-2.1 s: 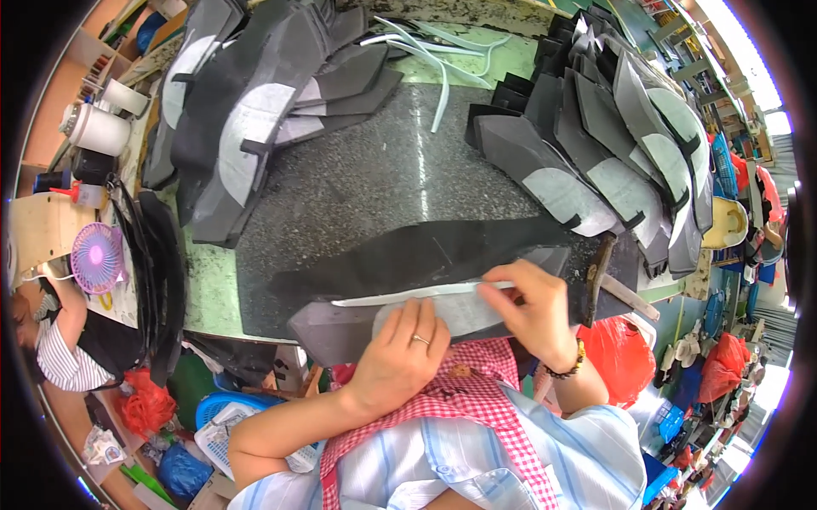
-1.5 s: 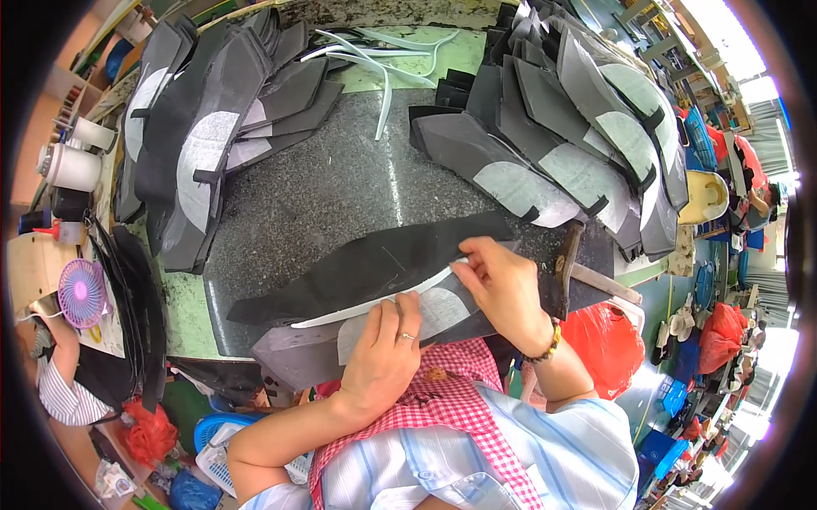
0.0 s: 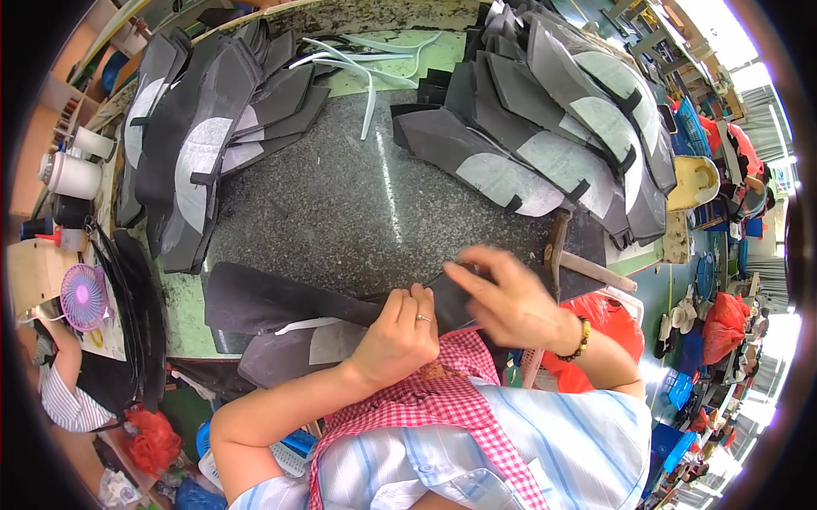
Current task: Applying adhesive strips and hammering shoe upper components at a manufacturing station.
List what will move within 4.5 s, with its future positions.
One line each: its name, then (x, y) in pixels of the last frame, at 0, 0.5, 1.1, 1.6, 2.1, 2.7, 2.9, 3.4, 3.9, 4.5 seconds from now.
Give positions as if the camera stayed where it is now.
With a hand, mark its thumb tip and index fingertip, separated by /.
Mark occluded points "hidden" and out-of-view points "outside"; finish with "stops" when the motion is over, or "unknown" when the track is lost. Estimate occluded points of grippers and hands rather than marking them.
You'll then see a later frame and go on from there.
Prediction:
black and grey shoe upper: (370, 312) (363, 305) (357, 294) (354, 297) (353, 295) (356, 298) (358, 298) (357, 313) (323, 318) (369, 316)
white foam strip: (310, 324) (309, 311) (322, 304) (325, 305) (324, 305) (321, 304) (317, 305) (299, 302) hidden hidden
left hand: (415, 316)/(420, 292) (345, 353)/(350, 323) (336, 335)/(343, 303) (366, 348)/(349, 310) (367, 352)/(357, 311) (333, 336)/(340, 312) (328, 339)/(335, 309) (341, 345)/(332, 319) (335, 352)/(294, 305) (272, 298)/(267, 305)
right hand: (469, 316)/(442, 274) (422, 330)/(398, 296) (386, 277)/(389, 269) (390, 295)/(385, 276) (392, 296)/(385, 278) (389, 303)/(381, 284) (389, 304)/(380, 287) (391, 342)/(373, 320) (340, 326)/(325, 300) (342, 359)/(325, 326)

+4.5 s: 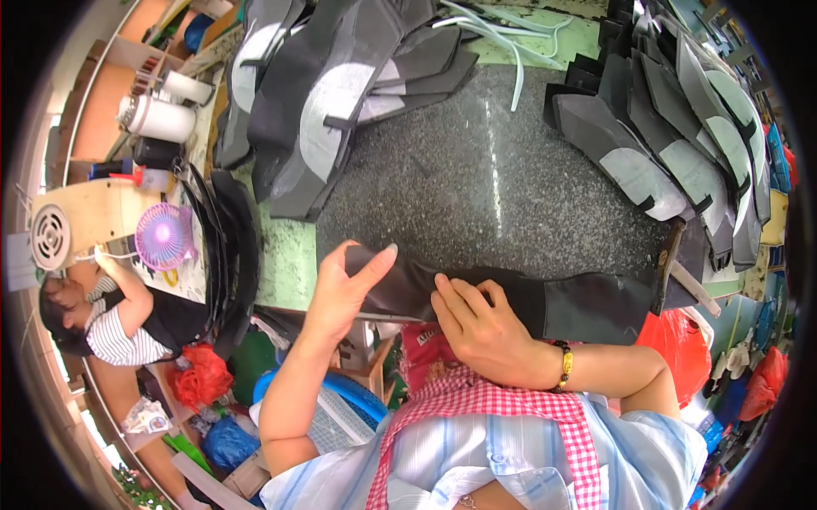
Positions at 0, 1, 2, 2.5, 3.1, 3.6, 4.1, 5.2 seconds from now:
black and grey shoe upper: (492, 291) (475, 295) (499, 289) (183, 226) hidden hidden hidden hidden
black and grey shoe upper: (317, 105) (317, 105) (317, 105) (317, 105) (317, 105) (391, 148) (472, 249) (472, 269)
white foam strip: hidden hidden hidden hidden hidden (492, 32) (593, 285) (482, 283)
left hand: (393, 259)/(384, 265) (381, 257)/(367, 265) (472, 336)/(486, 310) (209, 254)/(208, 252) (354, 106)/(311, 55) (368, 235)/(373, 202) (488, 307)/(486, 288) (414, 293)/(411, 292)
right hand: (453, 331)/(444, 295) (439, 363)/(443, 319) (545, 347)/(523, 308) (588, 286)/(600, 244) (578, 254)/(583, 220) (516, 53)/(510, 37) (633, 217)/(574, 193) (511, 281)/(522, 268)

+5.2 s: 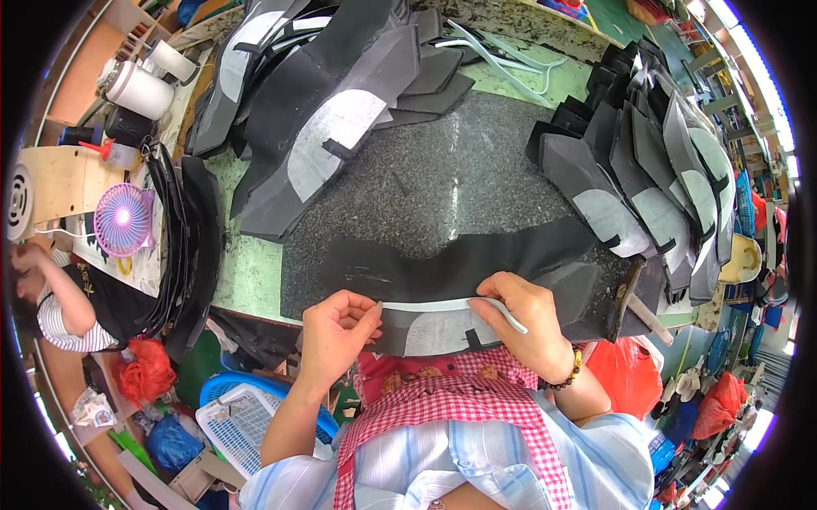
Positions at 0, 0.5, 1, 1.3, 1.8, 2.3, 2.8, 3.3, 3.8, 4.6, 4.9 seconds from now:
black and grey shoe upper: (440, 291) (461, 284) (458, 282) (452, 283) (451, 295) (451, 293) (467, 302) (450, 294) (438, 301) (449, 316) (451, 320)
white foam strip: (447, 305) (463, 299) (458, 298) (441, 297) (393, 291) (397, 286) (410, 299) (423, 292) (412, 294) hidden hidden
left hand: (377, 309)/(374, 308) (473, 358)/(463, 320) (459, 337)/(478, 298) (483, 310)/(504, 253) (486, 327)/(505, 304) (486, 327)/(505, 301) (473, 358)/(487, 334) (414, 340)/(424, 309) (400, 344)/(382, 289) (343, 263)/(347, 265) (343, 262)/(334, 260)
right hand: (476, 304)/(487, 293) (512, 299)/(518, 288) (527, 281)/(547, 264) (530, 298)/(548, 284) (540, 326)/(537, 301) (559, 315)/(537, 295) (494, 349)/(494, 315) (454, 321)/(457, 276) (433, 314)/(431, 275) (395, 374)/(402, 319) (388, 385)/(399, 326)

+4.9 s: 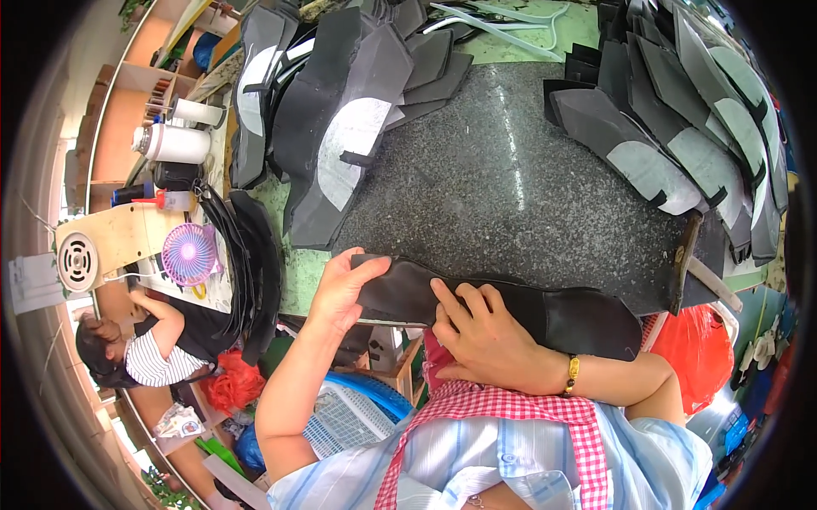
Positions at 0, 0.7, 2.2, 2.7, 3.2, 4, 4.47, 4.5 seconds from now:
black and grey shoe upper: (498, 303) (499, 308) (492, 316) (252, 222) hidden hidden hidden hidden
black and grey shoe upper: (334, 134) (334, 134) (334, 134) (334, 134) (343, 123) (354, 181) stops
folded black shoe upper: hidden hidden hidden hidden hidden (539, 159) (133, 169) (143, 198)
left hand: (387, 259)/(380, 258) (384, 260)/(375, 249) (462, 334)/(472, 324) (259, 216)/(240, 205) (303, 171)/(288, 147) (470, 212)/(474, 154) (197, 223)/(188, 237) (182, 246)/(173, 252)
right hand: (442, 372)/(447, 314) (426, 353)/(425, 299) (422, 255)/(406, 204) unknown

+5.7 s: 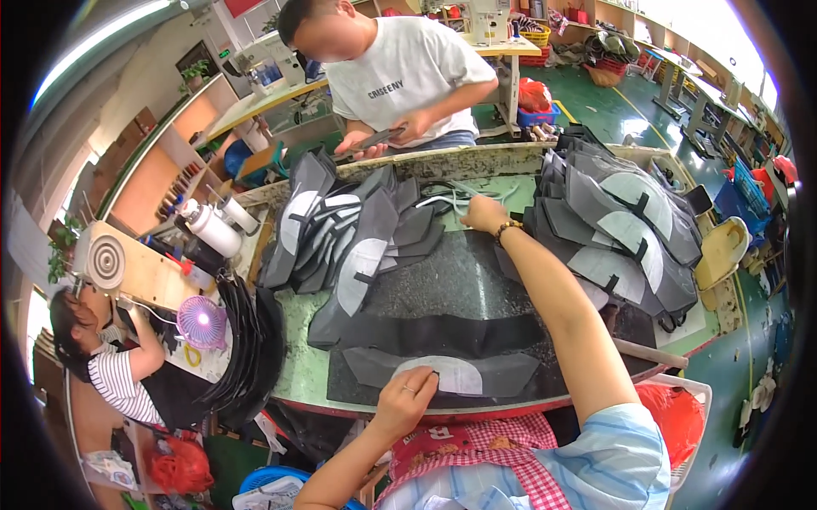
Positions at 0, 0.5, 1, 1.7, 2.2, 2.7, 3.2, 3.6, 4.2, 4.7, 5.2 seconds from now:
black and grey shoe upper: (438, 357) (473, 376) (473, 376) (473, 376) (458, 382) (467, 379) (472, 376) (469, 376) (468, 390) (458, 390) (463, 383)
white foam strip: (457, 198) (464, 244) (489, 241) (509, 383) (465, 390) (471, 386) (469, 385) (466, 384) (424, 382) (422, 379) (417, 373)
pair of white foam strips: (440, 201) (432, 295) (459, 299) (436, 243) stops
left hand: (430, 392)/(436, 374) (481, 389)/(468, 359) (474, 265)/(480, 260) (438, 395)/(446, 376) (405, 393)/(402, 397) (473, 422)/(465, 395) (470, 408)/(484, 383) (487, 412)/(486, 386) (500, 402)/(512, 381) (499, 405)/(509, 384) (427, 410)/(439, 391)
right hand: (459, 222)/(472, 215) (483, 243)/(476, 252) (508, 251)/(500, 254) (510, 366)/(495, 373) (481, 388)/(488, 379) (489, 388)/(494, 381) (529, 371)/(535, 358) (533, 370)/(546, 351) (563, 371)/(559, 355) (535, 406)/(522, 360) (481, 411)/(470, 385)

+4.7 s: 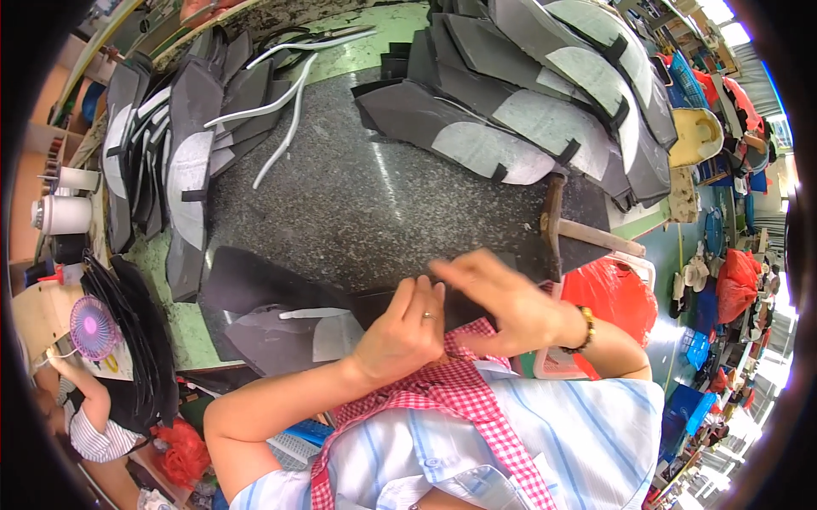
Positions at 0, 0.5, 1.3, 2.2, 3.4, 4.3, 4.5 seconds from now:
black and grey shoe upper: (364, 312) (368, 303) (360, 306) (383, 316) (377, 319) (370, 311) (379, 311)
left hand: (422, 320)/(429, 290) (335, 344)/(340, 317) (290, 334)/(292, 306) (303, 337)/(290, 315) (259, 310)/(254, 302) (364, 359)/(369, 330) (374, 358)/(379, 331)
right hand: (470, 321)/(441, 265) (400, 338)/(377, 307) (353, 311)/(332, 281) (354, 358)/(326, 326) (345, 385)/(330, 345) (420, 340)/(406, 316) (425, 369)/(402, 340)

